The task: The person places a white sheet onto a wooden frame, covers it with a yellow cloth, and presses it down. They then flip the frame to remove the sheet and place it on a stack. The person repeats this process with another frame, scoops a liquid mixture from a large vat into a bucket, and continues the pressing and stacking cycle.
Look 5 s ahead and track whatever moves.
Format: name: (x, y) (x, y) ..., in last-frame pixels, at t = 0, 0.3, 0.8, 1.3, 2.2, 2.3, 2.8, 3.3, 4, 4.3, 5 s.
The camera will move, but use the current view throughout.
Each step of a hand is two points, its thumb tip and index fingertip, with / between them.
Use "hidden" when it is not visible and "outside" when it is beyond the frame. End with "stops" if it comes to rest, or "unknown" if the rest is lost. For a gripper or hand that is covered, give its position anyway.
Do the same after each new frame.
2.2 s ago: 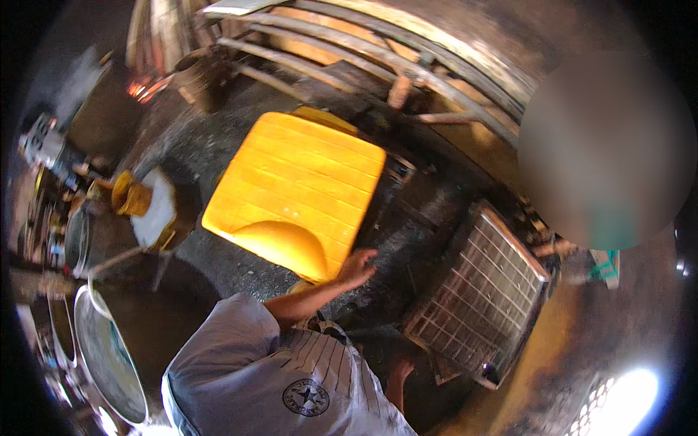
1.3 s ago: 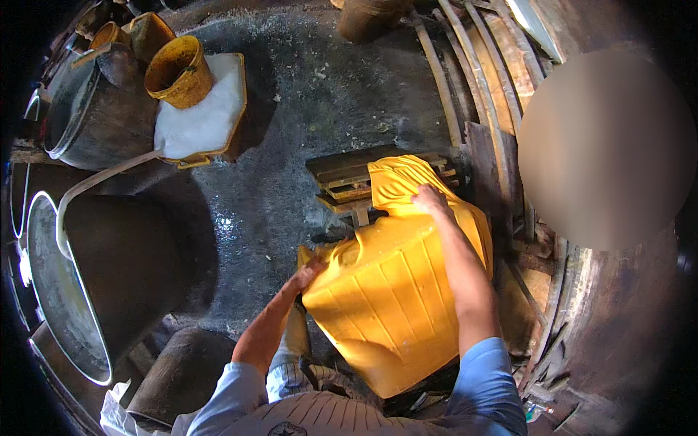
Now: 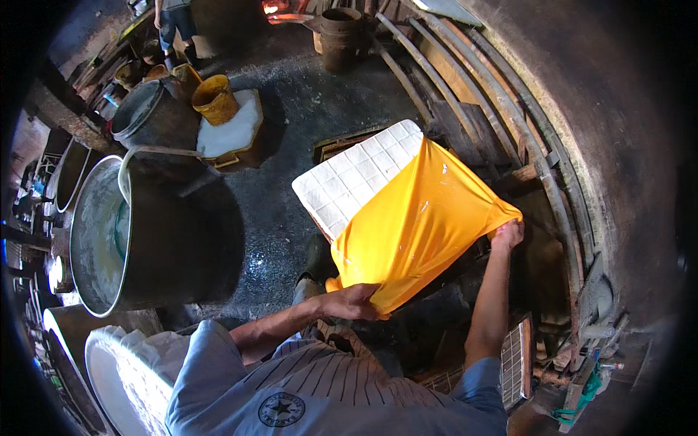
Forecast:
yellow cloth: (420, 229) (413, 231) (418, 219) (450, 222) (470, 304) (464, 326) (455, 306) (450, 269) stops
white gridded tofu slab on a tray: (376, 196) (376, 196) (380, 179) (389, 170) (425, 347) (425, 347) (425, 347) (425, 347) (433, 148) (406, 149) (343, 51)
left hand: (376, 311)/(386, 297) (365, 295)/(363, 277) (360, 161)/(348, 151) (377, 164)/(365, 164) (442, 393)/(440, 386) (447, 424)/(446, 418) (394, 363)/(399, 355) (267, 219)/(271, 214) (368, 166)/(359, 149) (369, 164)/(361, 154) (353, 57)/(361, 58)
right hand: (512, 214)/(514, 211) (498, 188)/(500, 185) (481, 155)/(485, 156) (546, 180)/(545, 173) (596, 363)/(599, 351) (597, 379)/(601, 368) (540, 342)/(544, 334) (382, 343)/(385, 340) (440, 264)/(447, 265) (438, 267)/(443, 272) (394, 168)/(399, 178)

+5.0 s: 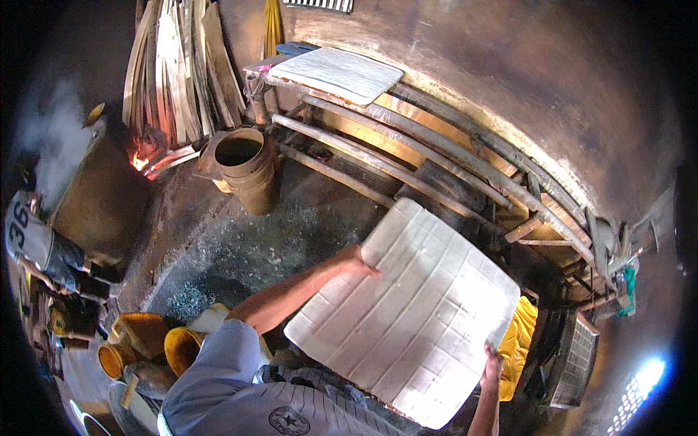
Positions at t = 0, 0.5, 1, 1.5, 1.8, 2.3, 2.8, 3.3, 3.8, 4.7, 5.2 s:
yellow cloth: (517, 343) (517, 343) (517, 343) (517, 343) (517, 343) (517, 343) (517, 343) (517, 343) (517, 343) (501, 332) (500, 349)
white gridded tofu slab on a tray: (406, 312) (410, 178) (434, 117) stops
left hand: (379, 277)/(372, 257) (375, 150)/(372, 146) (405, 104)/(396, 107) (399, 96)/(396, 101) (387, 108)/(382, 106) (384, 206)/(387, 200) (394, 379)/(400, 376) (446, 400)/(447, 399) (480, 387)/(478, 385) (497, 372)/(492, 378) (473, 391)/(473, 392)
right hand: (487, 346)/(487, 344) (488, 224)/(487, 225) (488, 152)/(488, 158) (488, 153)/(485, 163) (445, 257)/(441, 257) (287, 362)/(286, 361) (318, 428)/(321, 427) outside (494, 402)/(500, 397) (501, 380)/(499, 375) (498, 394)/(501, 392)

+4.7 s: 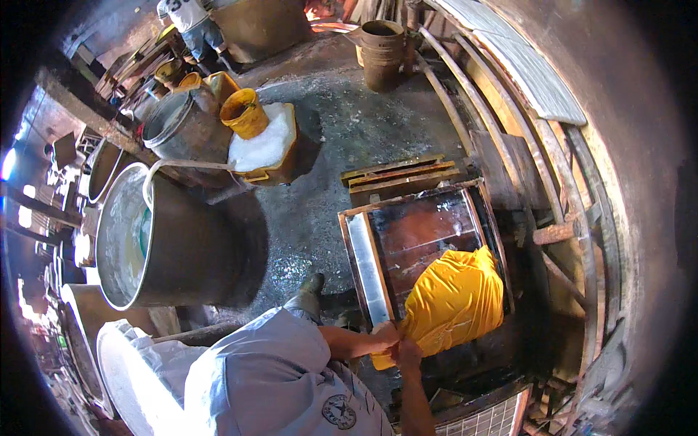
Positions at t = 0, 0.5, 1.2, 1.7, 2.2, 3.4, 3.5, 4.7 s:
yellow cloth: (449, 303) (430, 307) hidden hidden hidden hidden hidden hidden
yellow bucket with wire handle: (244, 114) (244, 114) (244, 114) (244, 114) (244, 114) (264, 123) (263, 125) (235, 87)
left hand: (403, 329)/(392, 332) (359, 287)/(359, 294) (193, 220)/(197, 218) (194, 170)/(198, 171) (213, 132)/(216, 133) (254, 148)/(257, 149) (254, 150)/(256, 151) (223, 66)/(228, 71)
right hand: (395, 345)/(400, 340) (375, 343)/(379, 346) (397, 142)/(398, 145) (236, 112)/(237, 109) (246, 86)/(249, 82) (252, 142)/(252, 133) (252, 143)/(253, 135) (263, 74)/(266, 76)

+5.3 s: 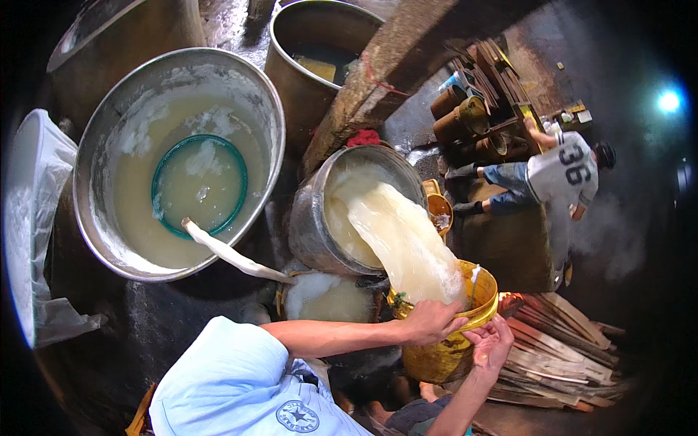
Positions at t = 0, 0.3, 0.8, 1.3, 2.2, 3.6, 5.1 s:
yellow bucket with wire handle: (445, 322) (479, 293) (479, 312) (360, 322) (324, 314) (431, 331) (363, 315)
left hand: (465, 320)/(455, 310) (448, 276)/(441, 275) (461, 330)/(458, 322) (338, 328)/(338, 324) (303, 313)/(303, 310) (462, 343)/(461, 323) (324, 357)/(326, 342)
right hand: (498, 317)/(490, 312) (488, 268)/(490, 260) (492, 335)/(499, 324) (353, 326)/(364, 324) (319, 314)/(328, 312) (479, 336)/(476, 335) (373, 368)/(370, 362)

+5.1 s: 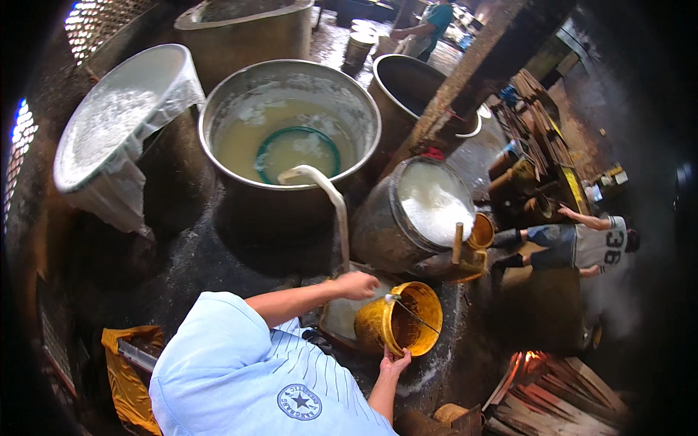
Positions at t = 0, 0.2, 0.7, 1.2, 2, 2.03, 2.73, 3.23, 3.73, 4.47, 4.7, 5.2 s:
yellow cloth: (128, 376) (128, 376) (128, 376) (128, 376) (128, 376) (128, 376) (128, 376) (128, 376) (125, 401) hidden hidden hidden
yellow bucket with wire handle: (399, 320) (383, 318) (367, 309) stops
white hose: (336, 196) (336, 196) (336, 196) (330, 169) (332, 156) (332, 155) hidden hidden hidden hidden hidden hidden
left hand: (372, 296)/(376, 287) (287, 261)/(289, 256) (189, 303)/(192, 304) (188, 261)/(191, 261) (202, 299)/(204, 300) (203, 302)/(205, 302) (163, 344)/(165, 342) (152, 377)/(154, 377) (92, 350)/(89, 358) unknown
right hand: (403, 348)/(401, 345) (379, 341)/(379, 342) (324, 188)/(334, 174) (333, 180)/(339, 174) (334, 162)/(341, 158) (335, 162)/(342, 158) (157, 229)/(153, 226) (127, 348)/(114, 352) (83, 342)/(81, 347) (91, 359)/(92, 356) unknown

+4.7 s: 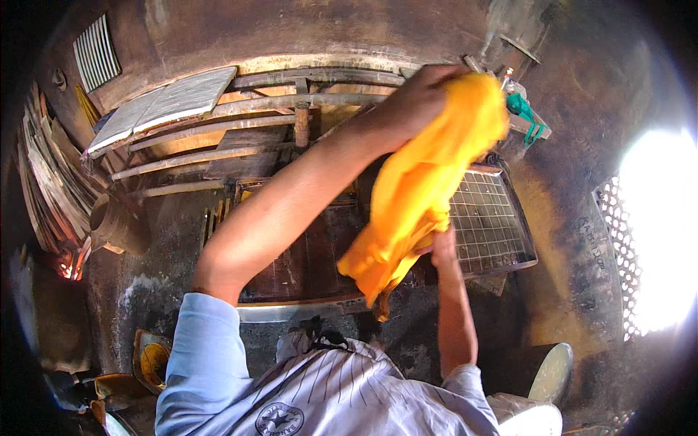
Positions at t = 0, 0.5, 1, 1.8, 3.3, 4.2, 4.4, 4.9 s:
yellow cloth: (420, 185) (523, 143) (482, 216) (482, 216) hidden hidden hidden hidden
dark wooden board with metal edge: (305, 262) (305, 262) (305, 261) (313, 254) (456, 199) stops
yellow cloth: (256, 197) (256, 197) (256, 197) (256, 197) (256, 197) (290, 238) (298, 239) (286, 245)
left hand: (463, 106)/(484, 92) (400, 246)/(396, 231) (244, 293)/(240, 293) (223, 301)/(225, 302) (300, 288)/(285, 277) (310, 274)/(295, 271) (358, 254)/(351, 255) (324, 277)/(310, 269)
right hand: (435, 217)/(432, 213) (611, 99)/(611, 89) (454, 244)/(458, 243) (386, 272)/(389, 275) (354, 255)/(353, 255) (324, 219)/(318, 217) (368, 176)/(365, 173) (358, 227)/(357, 219)

